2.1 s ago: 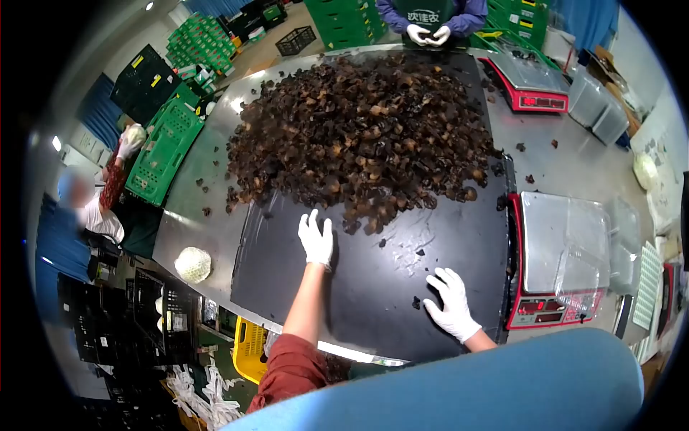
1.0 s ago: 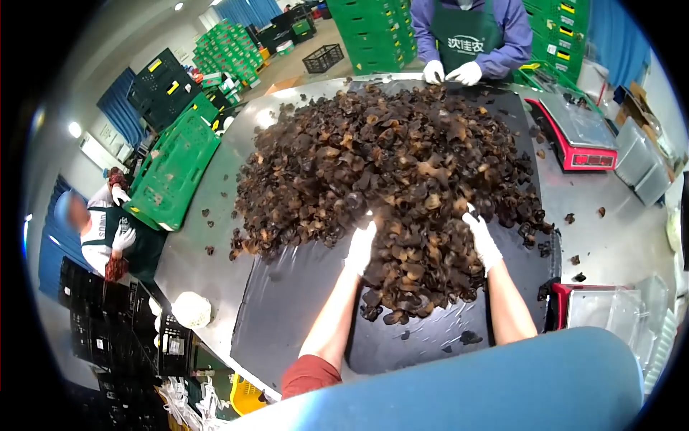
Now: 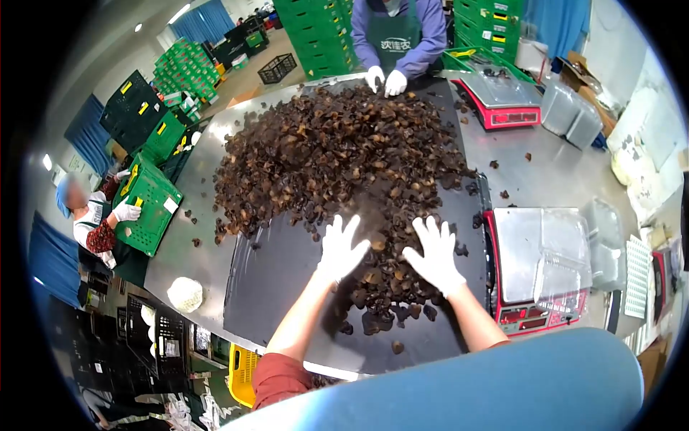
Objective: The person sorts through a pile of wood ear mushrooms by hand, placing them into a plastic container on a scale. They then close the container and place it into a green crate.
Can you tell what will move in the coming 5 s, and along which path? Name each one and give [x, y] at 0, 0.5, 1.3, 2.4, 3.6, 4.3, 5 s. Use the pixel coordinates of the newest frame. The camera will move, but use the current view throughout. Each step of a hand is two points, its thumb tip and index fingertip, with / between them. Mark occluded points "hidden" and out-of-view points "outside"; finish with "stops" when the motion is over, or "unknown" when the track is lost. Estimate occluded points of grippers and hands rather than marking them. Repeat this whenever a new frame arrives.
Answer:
left hand: [367, 247]/[355, 217] [394, 354]/[397, 342] [383, 353]/[377, 334] [292, 351]/[283, 343] [403, 338]/[404, 330] [361, 346]/[355, 331] [359, 337]/[359, 330]
right hand: [406, 254]/[419, 220] [422, 353]/[419, 341] [403, 348]/[401, 320] [424, 329]/[419, 310] [429, 323]/[427, 309] [419, 327]/[415, 313] [444, 332]/[440, 321]

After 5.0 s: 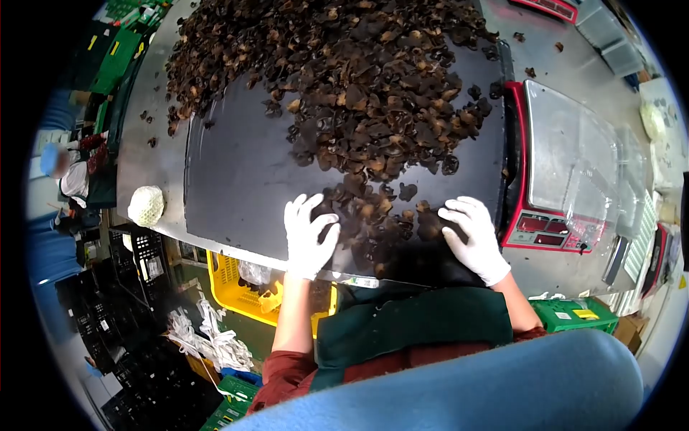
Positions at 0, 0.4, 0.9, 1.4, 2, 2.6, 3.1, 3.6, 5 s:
handful of wood ear mushrooms: [375, 221] [361, 225] [368, 222] [367, 225] [381, 227] [385, 221] [530, 220] [595, 189] [593, 185]
handful of wood ear mushrooms: hidden hidden hidden hidden hidden hidden hidden [381, 197] [373, 223]
left hand: [334, 227]/[333, 218] [334, 244]/[329, 231] [337, 252]/[333, 242] [322, 214]/[302, 191] [364, 268]/[338, 223] [368, 220]/[348, 194] [355, 235]/[338, 212] [383, 264]/[378, 234] [395, 260]/[358, 198]
right hand: [448, 230]/[445, 214] [376, 223]/[360, 211] [429, 186]/[429, 169] [413, 213]/[413, 186] [434, 272]/[436, 223] [384, 241]/[372, 222] [543, 215]/[532, 183] [582, 192]/[610, 169] [387, 263]/[378, 217]

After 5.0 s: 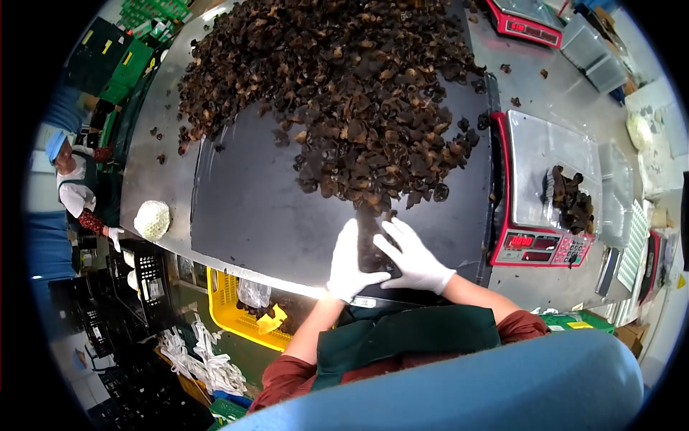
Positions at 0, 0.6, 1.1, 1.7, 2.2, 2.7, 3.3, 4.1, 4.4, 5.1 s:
handful of wood ear mushrooms: [371, 246] [367, 256] [591, 217] [584, 209] hidden hidden hidden hidden hidden hidden
left hand: [391, 278]/[358, 222] [358, 248]/[325, 228] [343, 239]/[323, 215] [371, 262]/[366, 237] [395, 274]/[401, 261] [411, 287]/[418, 271] [390, 231]/[392, 230] [421, 230]/[425, 215] [431, 242]/[442, 224] [555, 222]/[547, 211]
right hand: [384, 282]/[376, 239] [372, 251]/[360, 244] [580, 200]/[585, 198] [581, 213]/[602, 191] [558, 196]/[565, 180] [575, 209]/[577, 190] [445, 212]/[455, 189] [558, 196]/[564, 179] [622, 206]/[630, 192] [631, 189]/[621, 173]

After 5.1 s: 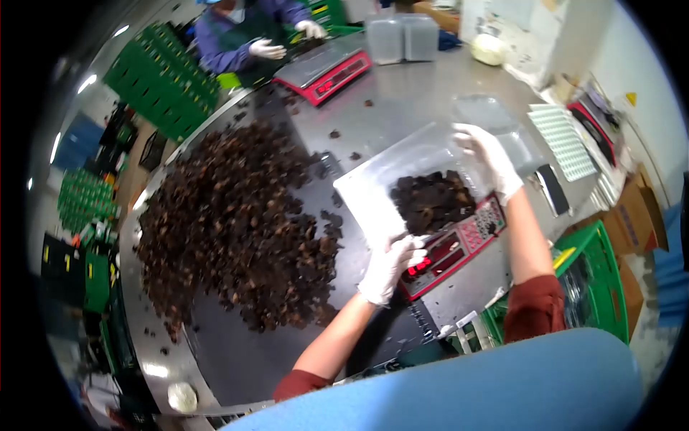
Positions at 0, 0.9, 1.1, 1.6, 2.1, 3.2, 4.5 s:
clear plastic clamshell container: [425, 185] [421, 189] [422, 188] [420, 187] [421, 185] [411, 232] [460, 303]
left hand: [410, 240]/[409, 231] [314, 228]/[314, 223] [339, 251]/[333, 234] [353, 235]/[350, 216] [394, 224]/[370, 192] [368, 268]/[368, 265] [428, 308]/[431, 281]
right hand: [470, 132]/[455, 128] [480, 156]/[470, 150] [478, 165]/[469, 158] [479, 172]/[471, 164] [463, 156]/[457, 146] [456, 256]/[460, 248] [503, 303]/[503, 264]

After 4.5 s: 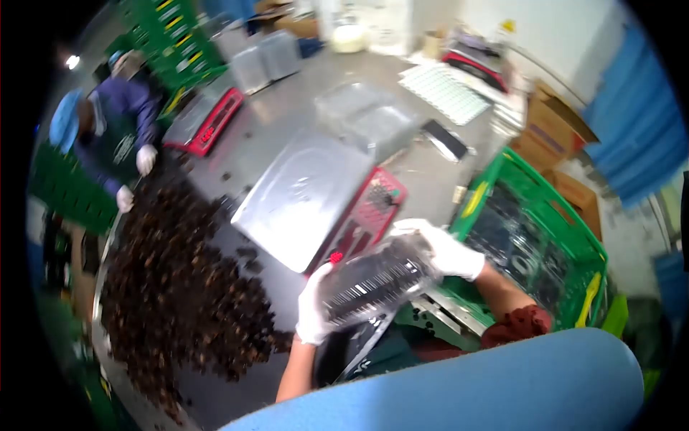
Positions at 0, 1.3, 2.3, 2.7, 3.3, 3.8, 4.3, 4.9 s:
clear plastic clamshell container: hidden [369, 121] [313, 200] [308, 205] stops
left hand: [347, 297]/[337, 271] [335, 353]/[327, 338] [255, 351]/[239, 346] [297, 366]/[286, 361] [271, 378]/[260, 371] [278, 390]/[267, 385] [284, 389]/[275, 385] [317, 391]/[310, 388]
right hand: [416, 263]/[398, 227] [404, 154]/[401, 141] [339, 244]/[332, 239] [296, 335]/[281, 328] [277, 374]/[273, 373] [251, 303]/[240, 295] [245, 313]/[234, 307] [267, 424]/[254, 419]

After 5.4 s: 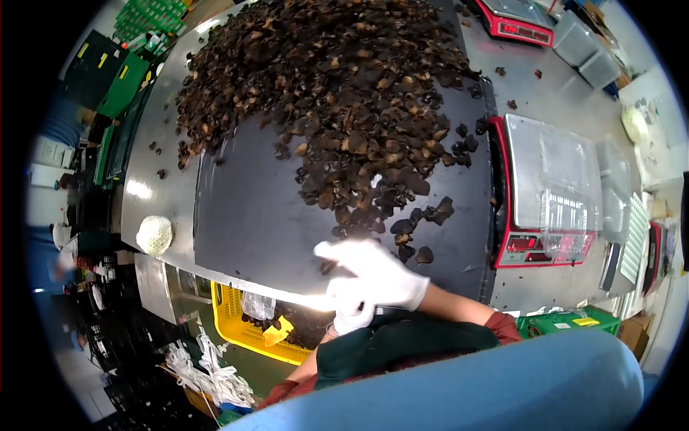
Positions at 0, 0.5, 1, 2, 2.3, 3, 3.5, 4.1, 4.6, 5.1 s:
wood ear mushroom piece: hidden hidden hidden [312, 213] [219, 271] hidden hidden hidden hidden hidden
handful of wood ear mushrooms: hidden hidden [404, 242] [404, 242] [404, 242] [404, 242] [404, 242] [401, 256] [413, 240] [408, 245]
left hand: [370, 296]/[372, 290] [372, 263]/[373, 244] [320, 247]/[319, 238] [309, 216]/[307, 210] [212, 273]/[216, 268] [385, 296]/[389, 286] [313, 308]/[307, 304] [369, 293]/[334, 240] [398, 279]/[368, 216] [389, 255]/[387, 231]
right hand: [334, 284]/[322, 259] [398, 287]/[389, 266] [429, 188]/[425, 189] [430, 185]/[432, 184] [357, 291]/[344, 269] [440, 236]/[437, 219] [458, 227]/[460, 211] [417, 305]/[420, 270] [390, 256]/[394, 207] [397, 246]/[391, 230]

